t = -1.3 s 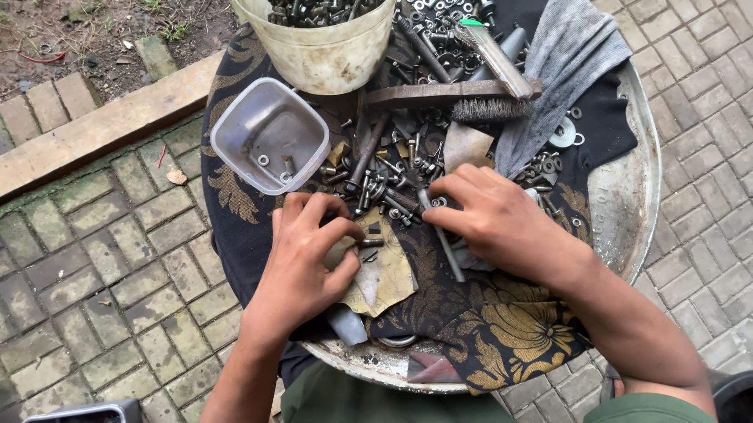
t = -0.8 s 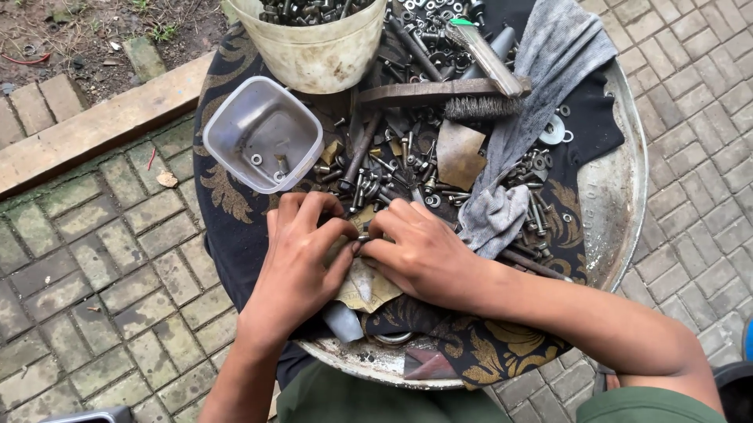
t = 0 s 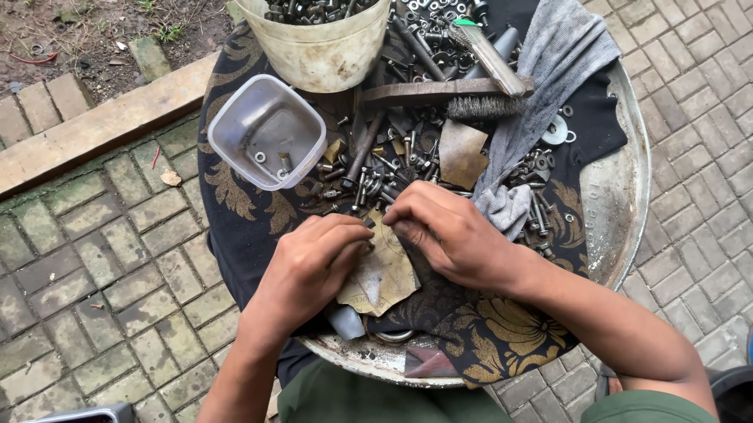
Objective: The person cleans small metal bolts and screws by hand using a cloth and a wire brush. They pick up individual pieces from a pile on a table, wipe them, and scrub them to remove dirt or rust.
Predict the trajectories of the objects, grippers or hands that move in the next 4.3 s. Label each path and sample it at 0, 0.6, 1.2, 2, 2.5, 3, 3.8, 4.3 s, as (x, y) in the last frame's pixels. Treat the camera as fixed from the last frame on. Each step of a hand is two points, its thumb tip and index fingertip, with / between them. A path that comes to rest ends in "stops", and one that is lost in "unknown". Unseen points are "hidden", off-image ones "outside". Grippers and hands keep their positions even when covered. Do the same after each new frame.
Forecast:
small metal bolt: (367, 244) (385, 254) (384, 248) (459, 207) (449, 201) (438, 207) (438, 211) (434, 213)
left hand: (359, 241)/(373, 237) (365, 258)/(377, 257) (375, 247)/(382, 242) (451, 244)/(459, 186) (445, 236)/(446, 190) (444, 228)/(435, 196) (443, 233)/(433, 205) (438, 229)/(434, 207)
right hand: (394, 219)/(385, 224) (393, 240)/(385, 229) (391, 250)/(388, 260) (462, 223)/(472, 206) (465, 210)/(459, 201) (459, 224)/(450, 202) (450, 241)/(440, 224) (446, 237)/(438, 223)

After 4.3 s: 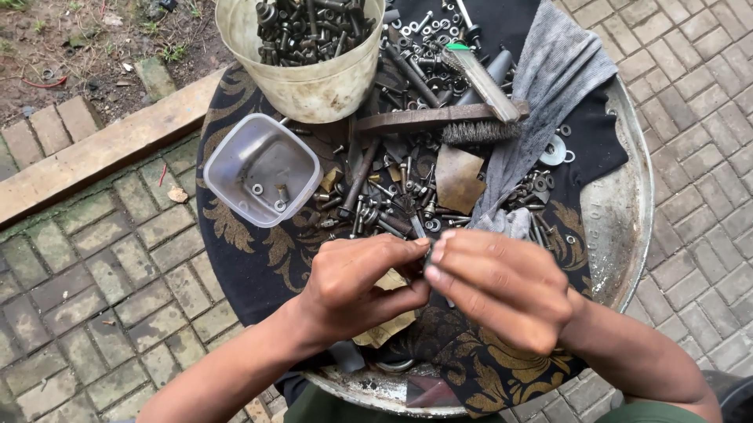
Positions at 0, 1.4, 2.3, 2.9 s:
right hand: (436, 284)/(427, 270) (420, 281)/(424, 276) stops

